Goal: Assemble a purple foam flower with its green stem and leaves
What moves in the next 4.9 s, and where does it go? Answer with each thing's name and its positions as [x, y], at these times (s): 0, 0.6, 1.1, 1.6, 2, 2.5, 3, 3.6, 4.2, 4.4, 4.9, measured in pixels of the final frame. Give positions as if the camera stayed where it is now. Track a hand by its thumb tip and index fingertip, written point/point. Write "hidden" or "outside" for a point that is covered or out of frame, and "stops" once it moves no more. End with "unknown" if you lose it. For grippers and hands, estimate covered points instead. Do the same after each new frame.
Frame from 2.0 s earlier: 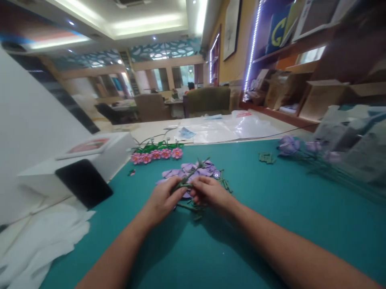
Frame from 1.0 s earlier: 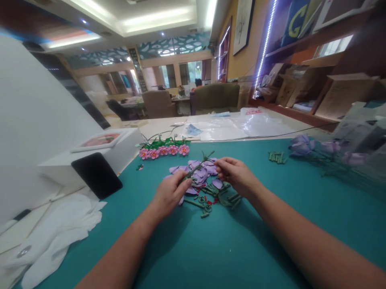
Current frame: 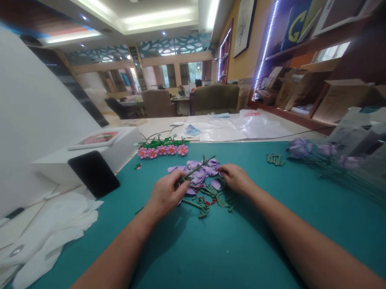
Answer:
green branched flower stem: [192, 171] [198, 173] [199, 176] [203, 183] [204, 185] [206, 186] [205, 188] [204, 188] [200, 175] [197, 171] [208, 189]
left hand: [189, 182]/[188, 183] [193, 184]/[190, 189] [192, 182]/[184, 194] [196, 190]/[189, 200] [194, 193]/[187, 202] [192, 196]/[186, 202] [193, 197]/[188, 205] [193, 199]/[190, 206] [194, 190]/[189, 195] [193, 184]/[188, 193] [199, 202]/[189, 211]
right hand: [221, 172]/[215, 172] [192, 187]/[194, 184] [190, 189]/[196, 189] [195, 193]/[197, 191] [196, 194]/[199, 193] [200, 196]/[198, 191] [200, 198]/[199, 193] [200, 196]/[202, 194] [191, 190]/[196, 189] [193, 185]/[197, 190] [197, 198]/[208, 218]

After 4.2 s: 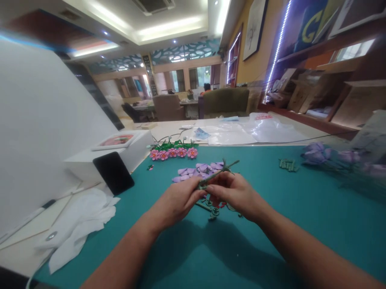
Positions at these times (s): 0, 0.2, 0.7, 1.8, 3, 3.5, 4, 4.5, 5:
green branched flower stem: [211, 177] [208, 172] [220, 190] [204, 169] [210, 177] [211, 181] stops
small green connector piece: hidden hidden hidden [212, 188] [206, 190] [207, 194] [206, 195] [206, 195] [206, 192]
left hand: [205, 191]/[200, 196] [205, 185]/[200, 193] [211, 203]/[201, 210] [200, 183]/[198, 196] [202, 192]/[201, 197] [203, 196]/[202, 201] [205, 195]/[202, 203] [206, 195]/[205, 199] [204, 194]/[203, 198]
right hand: [203, 190]/[207, 190] [205, 186]/[208, 191] [210, 198]/[219, 218] [211, 191]/[205, 185] [208, 194]/[207, 190] [208, 196]/[209, 194] [205, 198]/[209, 199] [205, 196]/[209, 196] [206, 191]/[210, 191]

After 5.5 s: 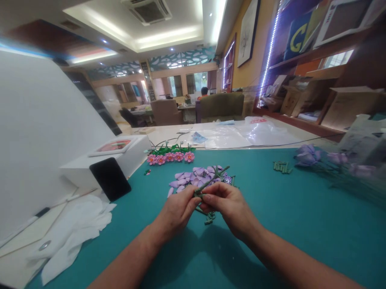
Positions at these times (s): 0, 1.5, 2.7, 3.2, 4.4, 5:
green branched flower stem: [206, 185] [189, 176] [203, 187] [198, 182] [200, 185] [204, 188]
left hand: [200, 197]/[200, 201] [185, 185]/[180, 194] [195, 199]/[194, 203] [192, 194]/[188, 199] [193, 196]/[188, 202] [195, 198]/[191, 203]
right hand: [201, 197]/[204, 196] [215, 213]/[212, 215] [205, 198]/[201, 192] [218, 217]/[208, 215] [214, 207]/[208, 205] [203, 196]/[205, 195]

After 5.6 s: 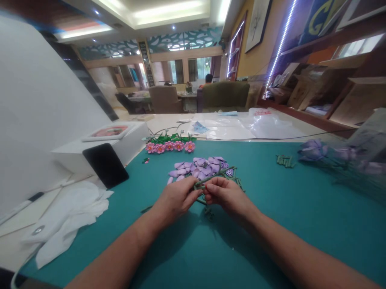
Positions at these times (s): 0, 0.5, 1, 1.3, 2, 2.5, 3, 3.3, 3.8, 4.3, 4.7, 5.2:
green branched flower stem: [207, 180] [207, 180] [207, 178] [208, 180] [201, 172] [203, 173] [203, 174] [205, 177] [207, 179] [209, 181] [206, 177] [207, 178]
small green connector piece: hidden hidden hidden hidden [209, 214] [207, 211] [209, 188] stops
left hand: [199, 191]/[194, 195] [200, 189]/[196, 194] [198, 188]/[196, 192] [200, 191]/[196, 195] [195, 184]/[194, 185] [196, 185]/[193, 188] [197, 186]/[192, 191] [198, 188]/[195, 193] [199, 189]/[195, 194] [199, 192]/[197, 194] [198, 188]/[194, 193] [197, 190]/[193, 197]
right hand: [206, 185]/[207, 188] [205, 185]/[207, 189] [207, 180]/[204, 185] [205, 184]/[209, 191] [215, 213]/[214, 214] [215, 213]/[210, 215] [208, 194]/[205, 187] [208, 189]/[207, 182] [207, 188]/[208, 184] [211, 188]/[209, 185] [208, 190]/[207, 182] [205, 193]/[207, 184]

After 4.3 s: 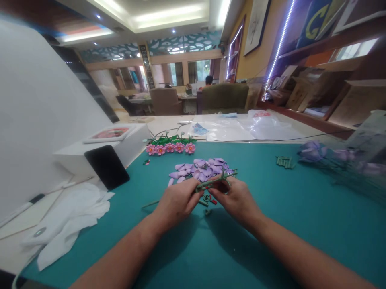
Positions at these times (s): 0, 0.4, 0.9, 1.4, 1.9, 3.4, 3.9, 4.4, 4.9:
green branched flower stem: [210, 182] [207, 179] [208, 179] [206, 178] [207, 180] [208, 181] [208, 181] [208, 180] [197, 170]
left hand: [200, 193]/[198, 195] [199, 189]/[195, 195] [198, 191]/[194, 198] [199, 189]/[193, 197] [199, 191]/[192, 197] [201, 191]/[194, 198] [201, 192]/[195, 199] [200, 191]/[194, 198] [193, 184]/[191, 187]
right hand: [212, 189]/[210, 186] [209, 192]/[208, 183] [206, 194]/[208, 185] [206, 195]/[208, 184] [206, 194]/[209, 187] [205, 195]/[206, 188] [205, 195]/[206, 189] [203, 198]/[205, 187] [212, 179]/[211, 177]

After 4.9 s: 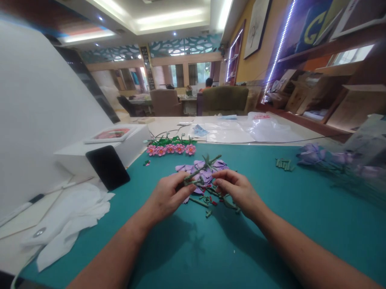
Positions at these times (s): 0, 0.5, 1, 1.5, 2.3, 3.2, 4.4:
green branched flower stem: [198, 171] [210, 183] [190, 165] [182, 158] [176, 160] [191, 172] [191, 175]
left hand: [194, 185]/[192, 188] [202, 194]/[200, 198] [189, 177]/[186, 180] [180, 170]/[178, 174] [173, 171]/[167, 178] [188, 180]/[187, 183] [188, 180]/[185, 187]
right hand: [213, 180]/[212, 178] [206, 193]/[203, 187] [225, 170]/[221, 169] [212, 188]/[208, 190] [181, 185]/[180, 185] [200, 174]/[200, 173] [199, 177]/[202, 179]

